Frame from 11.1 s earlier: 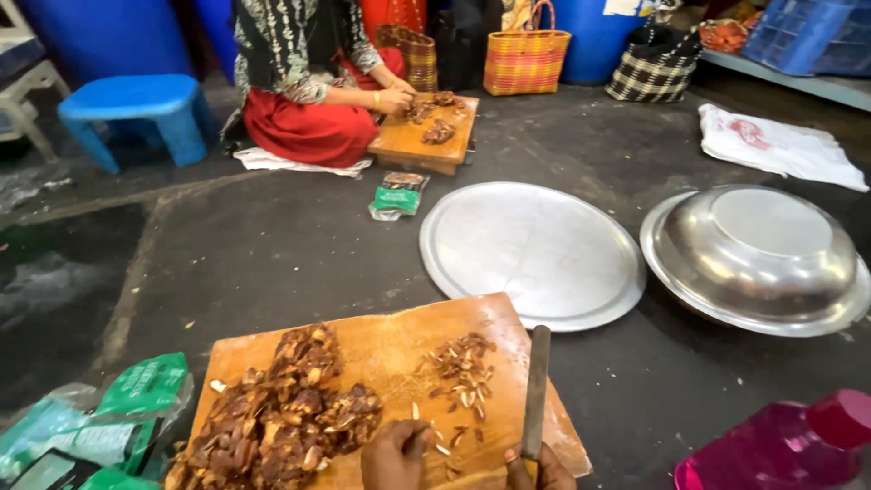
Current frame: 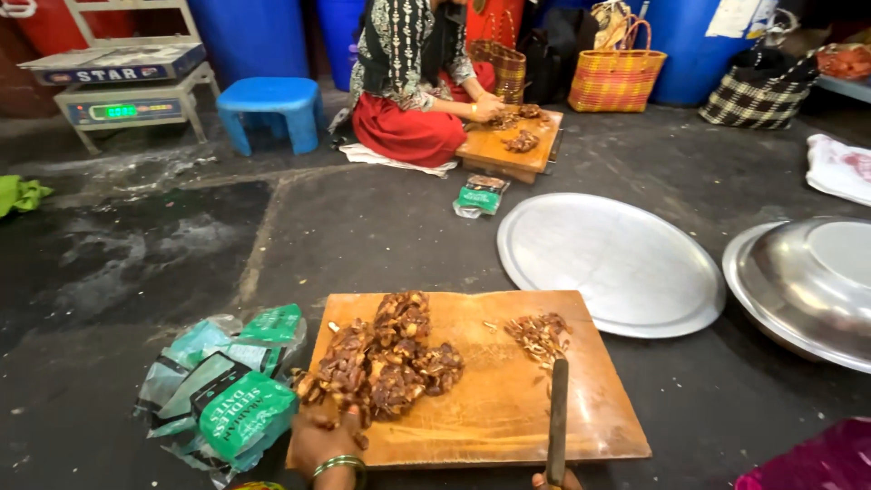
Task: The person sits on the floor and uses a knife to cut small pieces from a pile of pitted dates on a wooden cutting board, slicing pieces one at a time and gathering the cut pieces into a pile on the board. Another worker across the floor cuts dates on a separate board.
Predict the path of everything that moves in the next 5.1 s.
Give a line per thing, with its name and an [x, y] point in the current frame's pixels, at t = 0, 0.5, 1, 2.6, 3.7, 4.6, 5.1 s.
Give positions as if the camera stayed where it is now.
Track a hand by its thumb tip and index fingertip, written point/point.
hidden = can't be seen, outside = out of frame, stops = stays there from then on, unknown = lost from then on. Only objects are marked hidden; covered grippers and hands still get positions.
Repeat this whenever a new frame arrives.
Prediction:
kitchen knife: hidden hidden [534, 401] [511, 450] [522, 447] hidden hidden
small piece of pitted date: [327, 412] [374, 417] [481, 429] [480, 440] [496, 438] [496, 449] [499, 469]
left hand: [358, 412]/[328, 422] [395, 416]/[383, 404] [475, 416]/[478, 410] [481, 420]/[482, 416] [490, 427]/[493, 427] [493, 429]/[502, 428] [496, 433]/[508, 437]

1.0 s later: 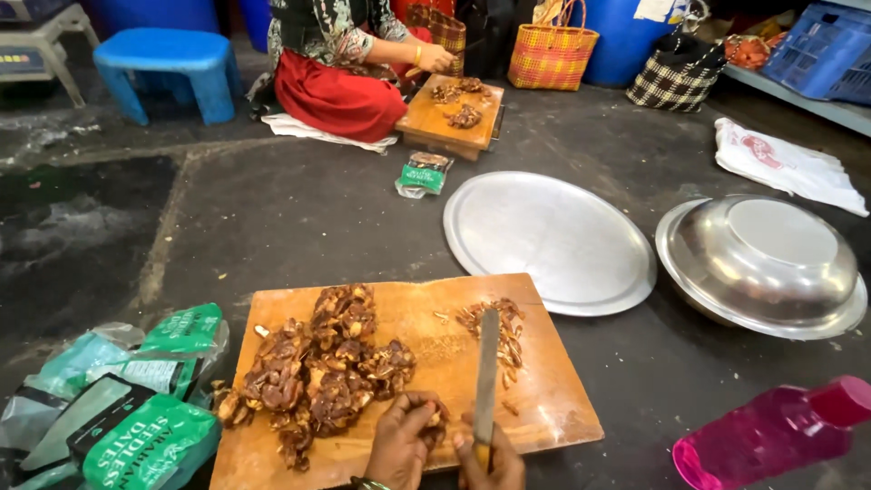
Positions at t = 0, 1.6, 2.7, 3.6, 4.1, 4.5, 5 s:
kitchen knife: [486, 384] [460, 425] [471, 421] hidden hidden hidden [448, 405]
small piece of pitted date: [434, 418] [434, 430] [451, 426] [450, 437] [455, 457] [452, 456] [446, 446]
left hand: [427, 406]/[430, 399] [434, 410]/[435, 405] [444, 416]/[447, 415] [447, 418]/[456, 415] [450, 422]/[462, 423] [450, 423]/[463, 425] [448, 428]/[446, 415]
right hand: [455, 431]/[461, 417] [470, 472]/[468, 482] [471, 477]/[474, 483] unknown

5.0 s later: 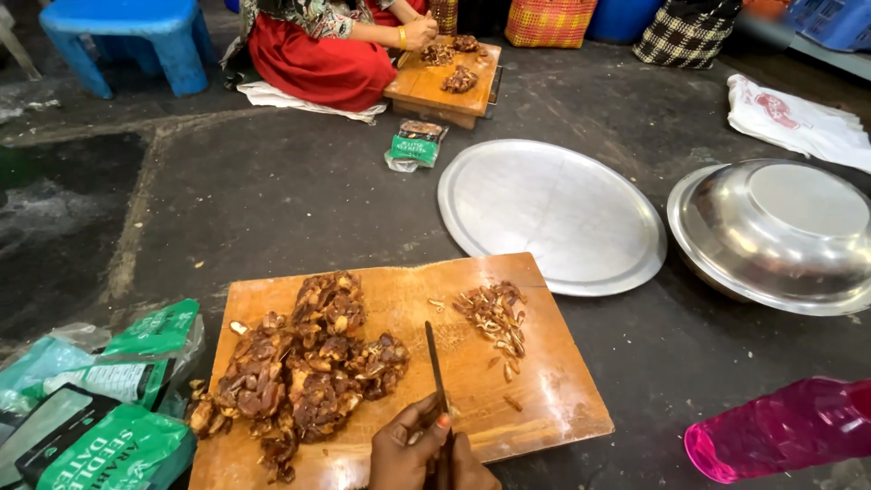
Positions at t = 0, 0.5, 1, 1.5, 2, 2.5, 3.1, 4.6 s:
kitchen knife: [440, 389] [451, 402] [438, 419] [443, 416] [442, 418] [441, 441] [449, 434] [447, 424]
small piece of pitted date: [438, 433] [416, 432] [418, 422] [422, 410] [426, 411] [431, 409] [424, 407] [407, 414]
left hand: [440, 415]/[437, 400] [428, 418]/[428, 401] [427, 417]/[416, 384] [424, 412]/[421, 403] [428, 414]/[423, 404] [430, 412]/[424, 404] [429, 404]/[423, 398] [416, 407]/[415, 401]
right hand: [442, 448]/[450, 442] [457, 461]/[465, 450] [445, 478]/[458, 473] [446, 481]/[463, 473] [447, 481]/[465, 464] [459, 483]/[470, 476] outside/[463, 483] outside/[463, 488]

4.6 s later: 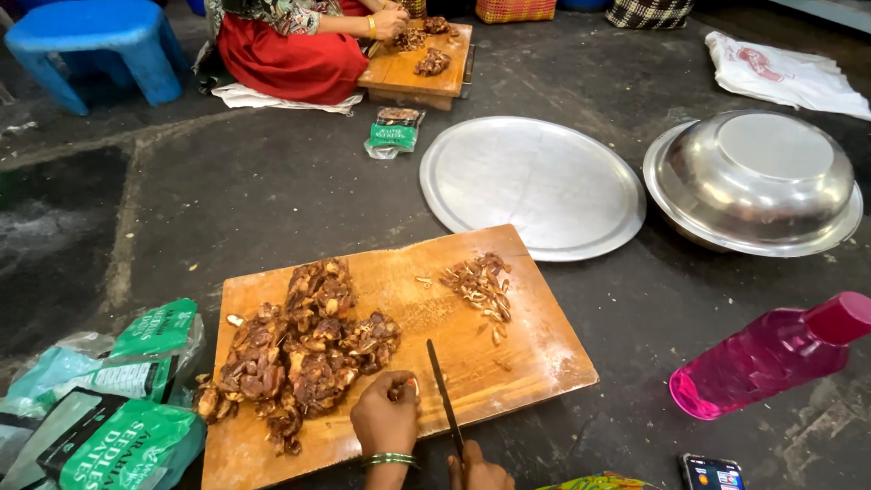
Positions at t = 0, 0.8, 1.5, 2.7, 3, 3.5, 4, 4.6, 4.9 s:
kitchen knife: [445, 399] [426, 407] [432, 420] [435, 403] [445, 395] [470, 379] [455, 384] [457, 403] [455, 402]
small piece of pitted date: [401, 391] [405, 392] [412, 388] [415, 389] [410, 384] [391, 379] [419, 394] [429, 379] [429, 381]
left hand: [410, 382]/[408, 377] [409, 393]/[406, 388] [410, 395]/[407, 390] [416, 388]/[407, 380] [412, 376]/[410, 382] [392, 373]/[400, 361] [432, 397]/[426, 370] [421, 382]/[417, 376] [428, 386]/[424, 372]
right hand: [451, 462]/[465, 457] [434, 467]/[449, 462] [434, 468]/[446, 459] [446, 466]/[459, 455] [453, 459]/[465, 451] [471, 442]/[480, 430] [465, 448]/[474, 432] [462, 468]/[471, 458] [463, 465]/[477, 456]

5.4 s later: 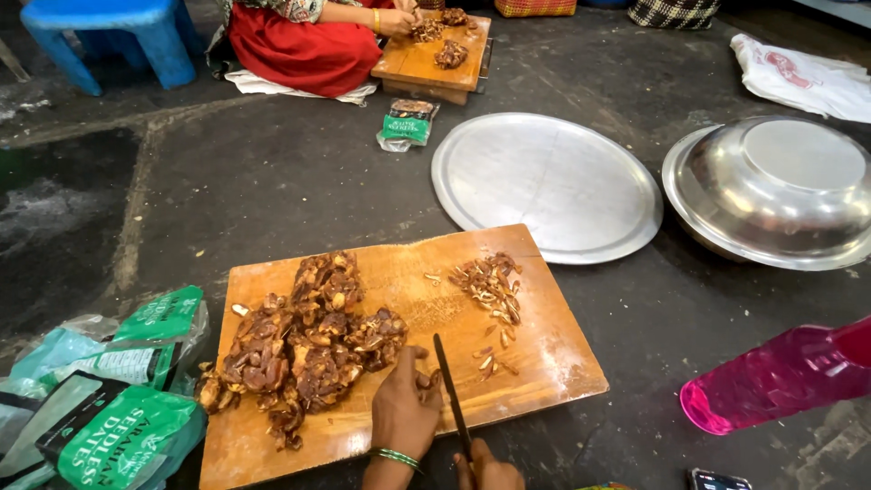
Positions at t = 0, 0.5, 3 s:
left hand: [436, 389]/[425, 367] [440, 382]/[433, 384] [435, 379]/[430, 376]

